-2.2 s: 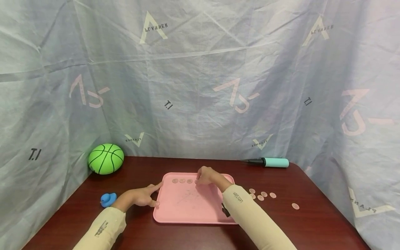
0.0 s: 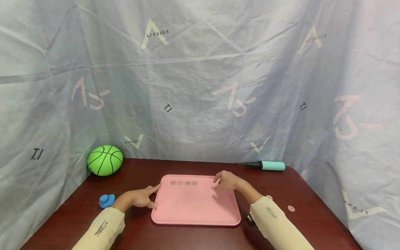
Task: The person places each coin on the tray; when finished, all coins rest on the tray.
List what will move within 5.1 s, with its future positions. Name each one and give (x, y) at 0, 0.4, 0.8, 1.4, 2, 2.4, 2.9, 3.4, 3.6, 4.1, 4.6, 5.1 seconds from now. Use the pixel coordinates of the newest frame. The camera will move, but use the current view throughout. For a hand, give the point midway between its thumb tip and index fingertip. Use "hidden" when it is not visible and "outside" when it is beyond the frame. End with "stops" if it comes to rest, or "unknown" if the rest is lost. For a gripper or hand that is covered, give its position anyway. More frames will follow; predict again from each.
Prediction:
right hand: (216, 186) (229, 190) (244, 195) (251, 199) stops

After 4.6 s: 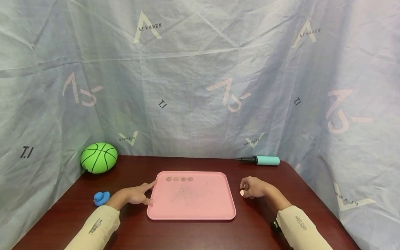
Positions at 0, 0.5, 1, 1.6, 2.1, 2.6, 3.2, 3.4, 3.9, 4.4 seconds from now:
small round coin: (242, 192) (241, 193) (240, 193) (234, 190) (221, 185) (208, 184) (202, 181) (199, 180) stops
right hand: (245, 193) (244, 195) (244, 196) (237, 192) (222, 186) (210, 185) (204, 182) (201, 181) stops

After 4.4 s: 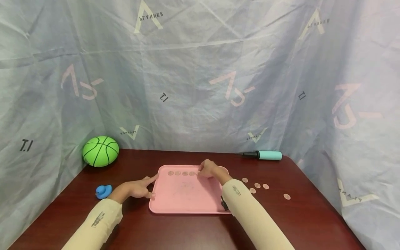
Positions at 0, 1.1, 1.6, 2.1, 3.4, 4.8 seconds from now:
right hand: (201, 175) (201, 174) (201, 174) (201, 175) (202, 174) (241, 186)

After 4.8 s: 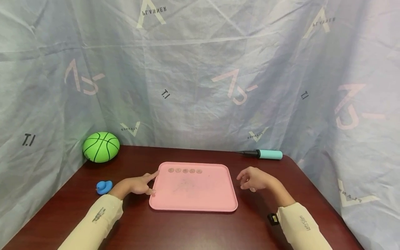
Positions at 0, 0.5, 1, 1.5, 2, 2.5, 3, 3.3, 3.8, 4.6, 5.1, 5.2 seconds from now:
small round coin: (252, 190) (252, 190) (252, 190) (252, 189) (251, 190) (241, 187) (226, 184) (218, 185) (208, 185) (186, 183) (172, 180) (172, 179)
right hand: (242, 185) (257, 190) (254, 192) (253, 191) (254, 192) (243, 189) (229, 185) (221, 185) (210, 185) (193, 181) (179, 180) (177, 180)

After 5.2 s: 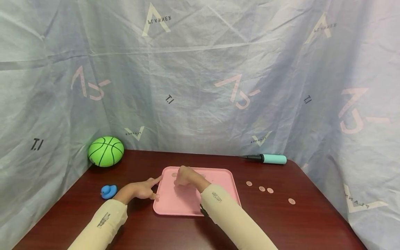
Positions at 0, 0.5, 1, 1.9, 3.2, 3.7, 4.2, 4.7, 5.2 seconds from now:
right hand: (181, 184) (175, 181) (175, 180) (201, 180) (252, 184) (250, 184) (251, 185) (248, 185) (246, 187)

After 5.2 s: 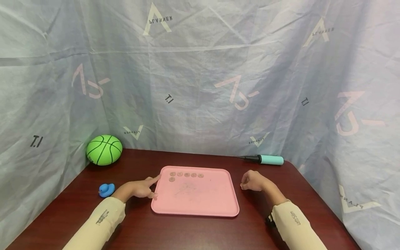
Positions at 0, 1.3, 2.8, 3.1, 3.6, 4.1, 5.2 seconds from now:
small round coin: (242, 185) (209, 185) (193, 184) (188, 183) (182, 181) stops
right hand: (244, 187) (212, 188) (197, 185) (191, 185) (184, 182) (182, 181) (189, 180)

